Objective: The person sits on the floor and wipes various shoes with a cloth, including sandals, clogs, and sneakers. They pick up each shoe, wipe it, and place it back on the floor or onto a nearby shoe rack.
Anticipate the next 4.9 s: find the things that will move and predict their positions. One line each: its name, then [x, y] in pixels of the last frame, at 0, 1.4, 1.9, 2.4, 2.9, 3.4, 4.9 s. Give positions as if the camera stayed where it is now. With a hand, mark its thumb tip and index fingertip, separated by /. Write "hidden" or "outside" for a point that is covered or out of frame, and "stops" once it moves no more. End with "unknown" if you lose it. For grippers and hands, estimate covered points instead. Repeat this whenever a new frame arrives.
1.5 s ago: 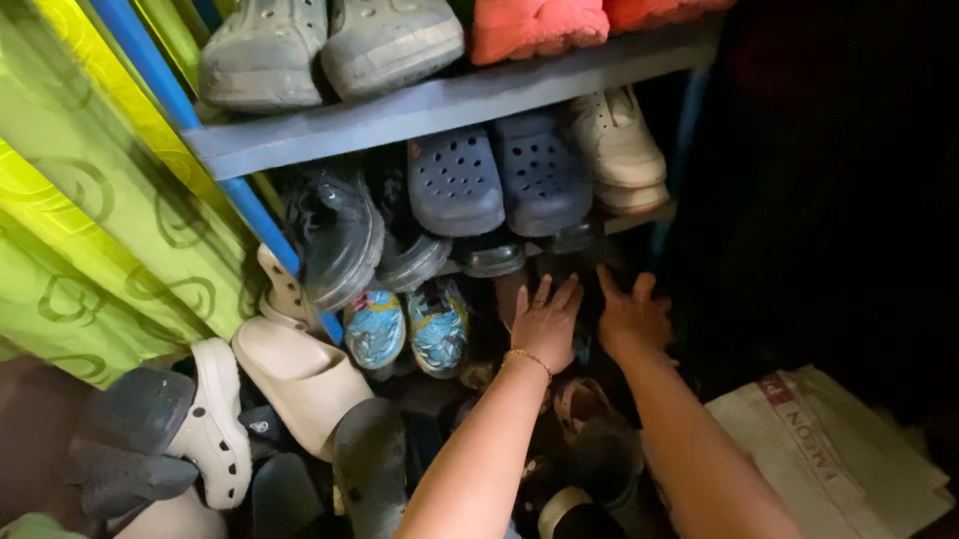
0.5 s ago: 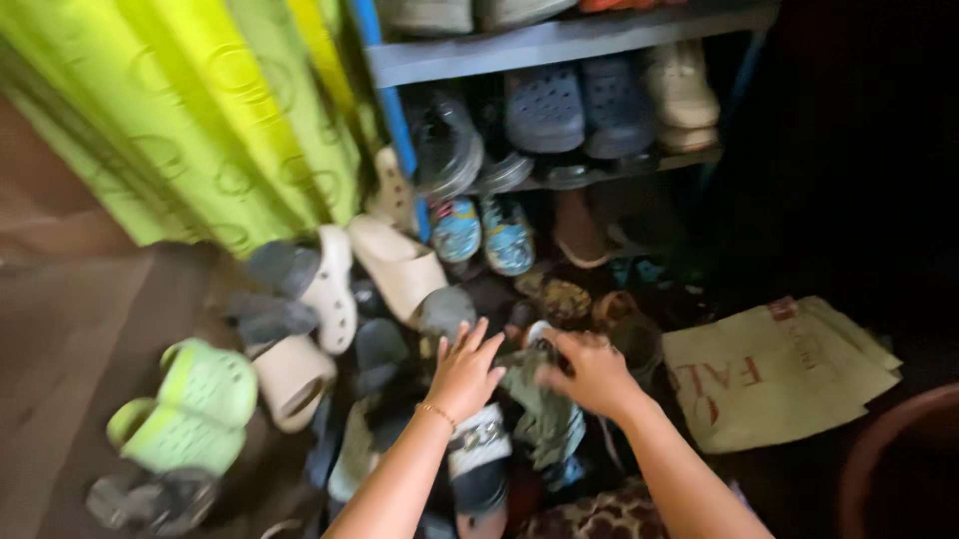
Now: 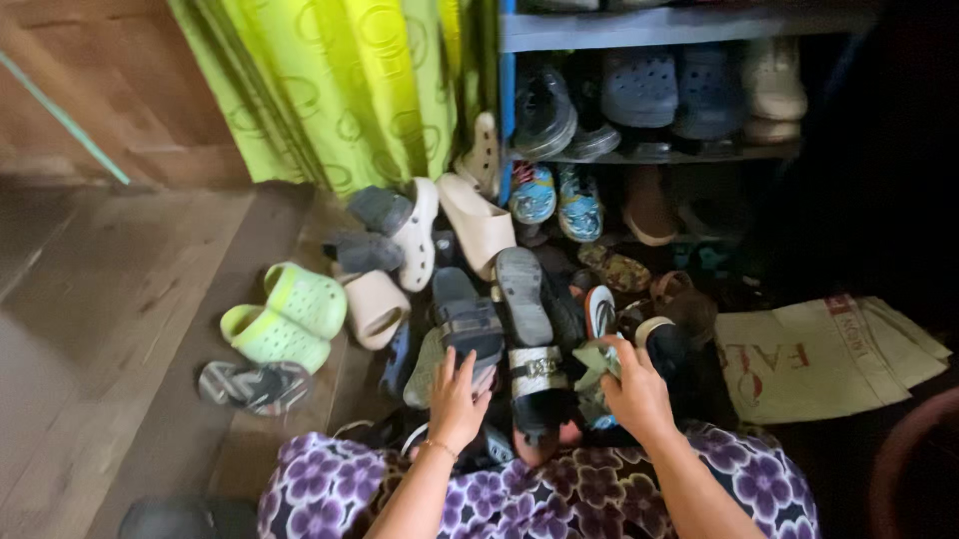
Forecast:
light blue-green cloth: [595, 380] [601, 349] [571, 321] [578, 327] [586, 356] [592, 354] [525, 297]
dark slide sandal with buckled strap: [466, 317] [454, 319] [488, 382] [505, 382] [429, 324] stops
black lace-up shoe: hidden [468, 438] [468, 438] [468, 438] [468, 438] [481, 416] [471, 380]
left hand: [488, 393]/[473, 351] [418, 386]/[415, 359] [450, 384]/[451, 380] [462, 387]/[453, 374] [464, 393]/[452, 388] [506, 408]/[491, 413] [454, 371]/[456, 359]
right hand: [612, 380]/[611, 343] [637, 341]/[637, 323] [589, 326]/[589, 296] [578, 337]/[572, 319] [586, 354]/[595, 334] [598, 356]/[609, 340] [526, 303]/[524, 299]

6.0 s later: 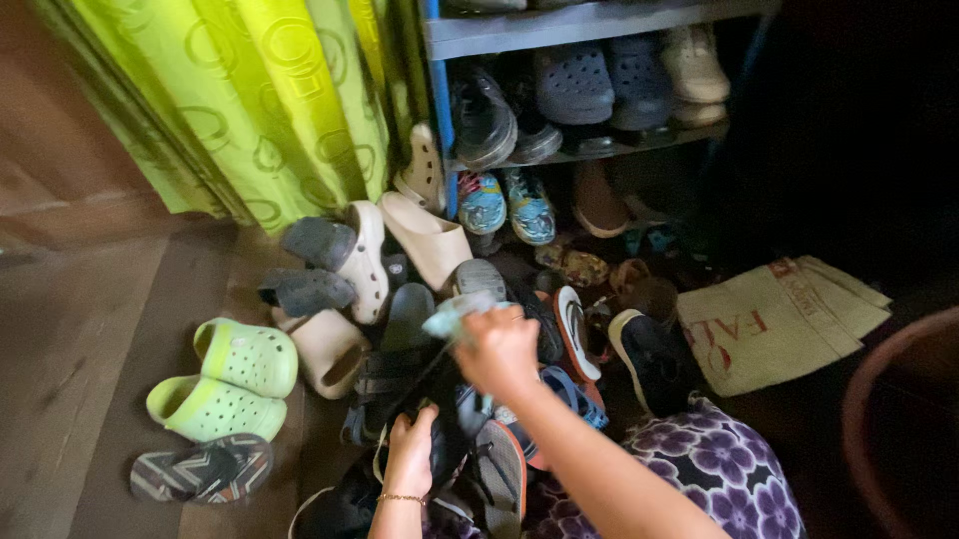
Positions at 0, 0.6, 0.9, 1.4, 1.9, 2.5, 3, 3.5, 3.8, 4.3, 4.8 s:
light blue-green cloth: [460, 316] [497, 299] [444, 290] [576, 333] [537, 376] [581, 268] [570, 339] [565, 401] stops
black lace-up shoe: [437, 407] [460, 382] [511, 377] [503, 400] [492, 398] [505, 343] [537, 384] [476, 327] [504, 297] [557, 158] [565, 266]
left hand: [433, 409]/[428, 409] [443, 410]/[434, 401] [493, 438]/[509, 408] [484, 391]/[478, 389] [490, 389]/[489, 393] [563, 403]/[548, 400] [540, 385]/[536, 370] [436, 294]/[424, 294] [456, 239]/[443, 232] [526, 232]/[487, 204] [562, 322]/[537, 304]
right hand: [468, 347]/[472, 334] [503, 304]/[508, 285] [464, 313]/[462, 284] [587, 344]/[584, 317] [557, 391]/[537, 371] [607, 279]/[602, 246] [586, 358]/[591, 332] [550, 395]/[563, 344] [565, 388]/[573, 342] [617, 221]/[591, 222] [612, 301]/[592, 301]

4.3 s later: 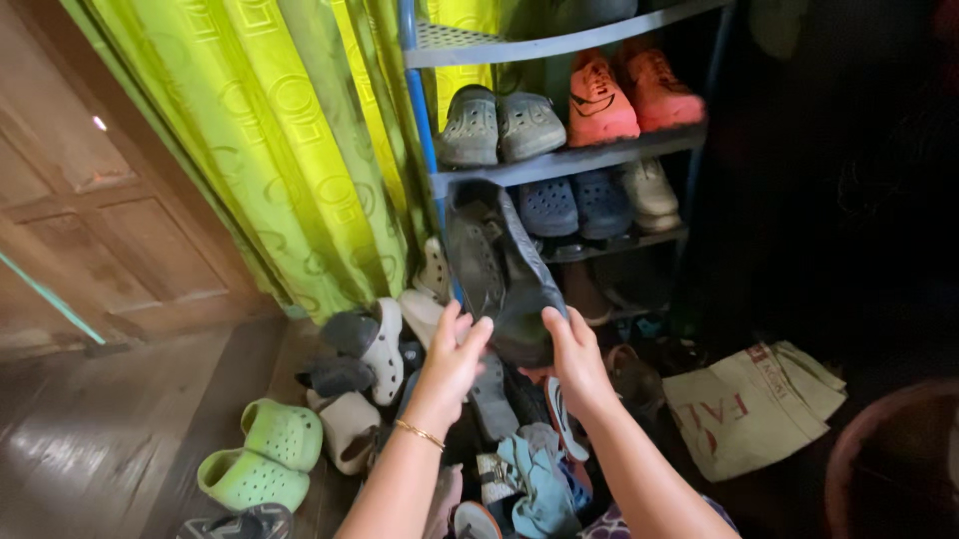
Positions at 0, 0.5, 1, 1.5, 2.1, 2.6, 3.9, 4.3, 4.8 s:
black lace-up shoe: [502, 269] [535, 353] [549, 322] [536, 299] [534, 297] [525, 297] hidden hidden hidden
black lace-up shoe: hidden hidden hidden hidden hidden hidden hidden [683, 433] [598, 346]
left hand: [484, 323]/[459, 302] [534, 399]/[517, 384] [556, 351]/[537, 339] [543, 315]/[517, 304] [541, 309]/[513, 300] [515, 296]/[503, 284] [686, 436]/[689, 426] [654, 415]/[647, 388] [574, 380]/[568, 368]
right hand: [551, 313]/[537, 314] [574, 380]/[562, 381] [588, 343]/[574, 349] [562, 298]/[553, 302] [554, 299]/[553, 304] [544, 300]/[548, 296] [721, 520]/[710, 511] [727, 399]/[717, 397] [639, 295]/[632, 270]

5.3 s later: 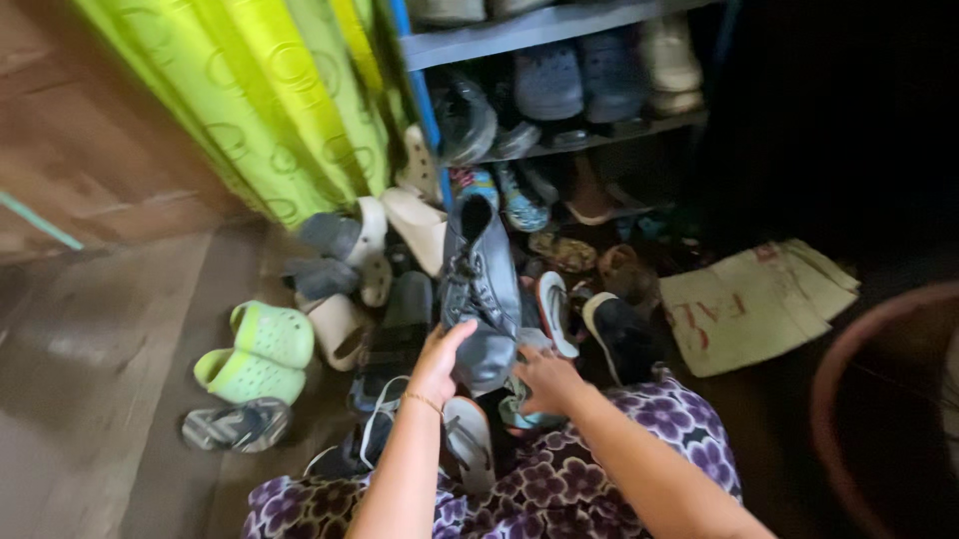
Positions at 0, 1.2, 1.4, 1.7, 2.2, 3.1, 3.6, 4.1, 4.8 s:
light blue-green cloth: [527, 392] [467, 377] [483, 364] [457, 289] [479, 336] hidden hidden hidden hidden
black lace-up shoe: [536, 183] [536, 183] [536, 183] [536, 183] [536, 183] [531, 176] [515, 173] [507, 174] [505, 178]
black lace-up shoe: [479, 292] [452, 272] [453, 272] [473, 336] [434, 292] [594, 223] [602, 233] [577, 219] [569, 201]
left hand: [472, 323]/[476, 318] [434, 309]/[443, 304] [451, 332]/[444, 314] [467, 351]/[458, 331] [435, 324]/[416, 302] [548, 205]/[541, 188] [522, 188]/[510, 177] [514, 198]/[504, 190] [513, 212]/[503, 204]
right hand: [532, 396]/[518, 369] [481, 387]/[470, 360] [482, 343]/[474, 317] [478, 286]/[460, 259] [489, 349]/[487, 323] [625, 251]/[633, 252] [634, 254]/[650, 250] [594, 245]/[623, 241] [590, 236]/[604, 219]

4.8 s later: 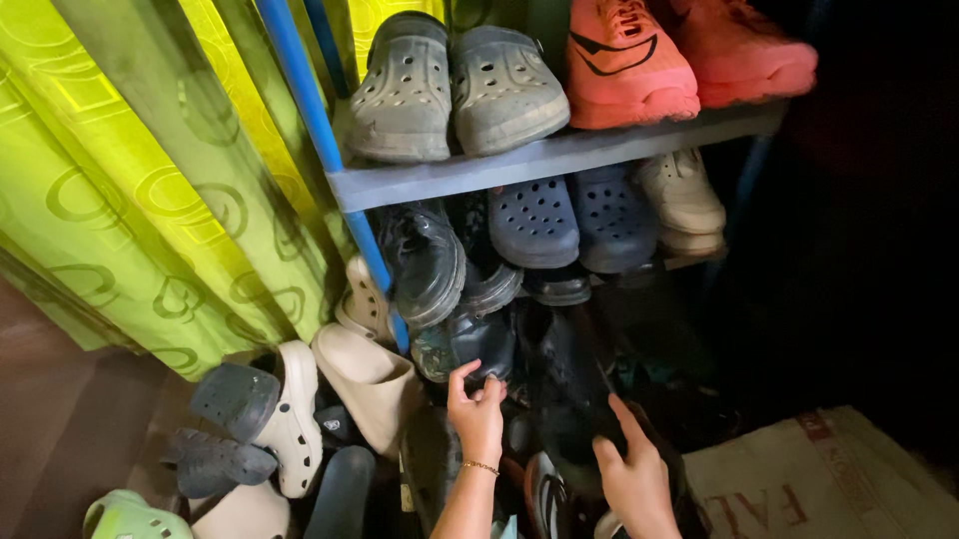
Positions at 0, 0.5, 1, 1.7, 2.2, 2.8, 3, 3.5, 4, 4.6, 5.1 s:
dark slide sandal with buckled strap: [343, 496] [343, 496] [343, 496] [343, 496] [367, 502] [334, 462] [314, 489] [372, 537] outside outside outside
black lace-up shoe: [482, 346] [488, 344] [504, 337] [505, 356] stops
black lace-up shoe: [571, 386] [557, 338] [564, 341] [563, 357] stops
left hand: [493, 378]/[480, 364] [503, 378]/[489, 364] [526, 362]/[510, 345] outside/[456, 538] outside outside outside outside outside outside/[429, 534] outside
right hand: [601, 439]/[616, 404] [569, 345]/[591, 311] [558, 356]/[595, 321] outside/[483, 530] outside outside outside outside outside outside outside

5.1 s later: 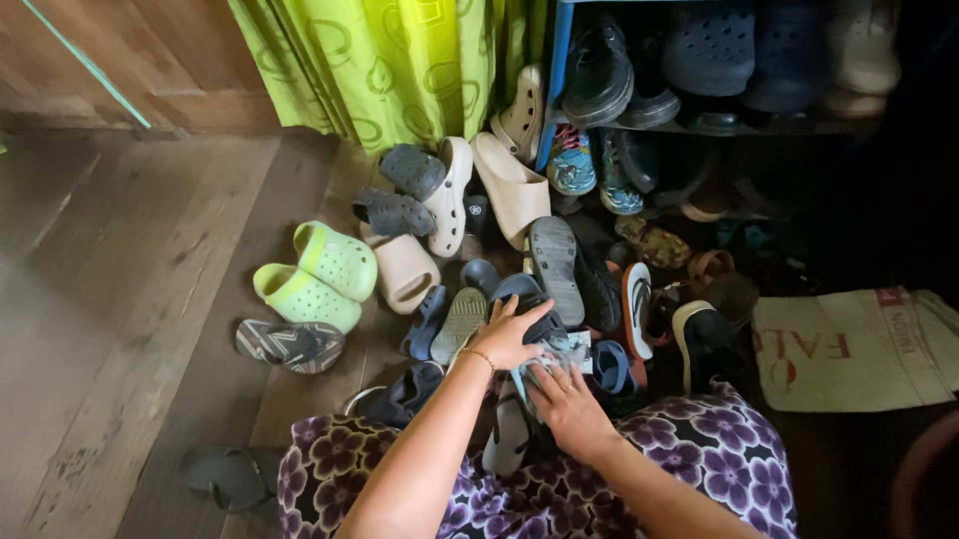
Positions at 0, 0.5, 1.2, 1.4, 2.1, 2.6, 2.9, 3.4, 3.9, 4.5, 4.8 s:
light blue-green cloth: [539, 371] [542, 359] [530, 340] [548, 376] [538, 379] [583, 351] [600, 339] [629, 251] [577, 269] [614, 302] [572, 268]
dark slide sandal with buckled strap: [535, 329] [535, 329] [534, 323] [534, 342] [538, 337] [526, 348] [534, 342] [516, 283] [489, 319] [493, 313] [483, 327]
left hand: [542, 354]/[554, 301] [535, 331]/[546, 303] [525, 329]/[538, 305] [525, 329]/[539, 305] [529, 332]/[537, 303] [518, 348]/[549, 363] [490, 328]/[523, 322] [517, 299]/[523, 292] [546, 314]/[549, 307] [528, 306]/[526, 282] [563, 325]/[565, 300]
right hand: [548, 413]/[528, 381] [545, 406]/[525, 381] [523, 374]/[515, 352] [548, 419]/[527, 397] [541, 416]/[527, 397] [595, 356]/[589, 344] [620, 339]/[614, 323] [640, 277]/[647, 224] [604, 276]/[615, 235] [626, 321]/[617, 299] [573, 313]/[564, 269]

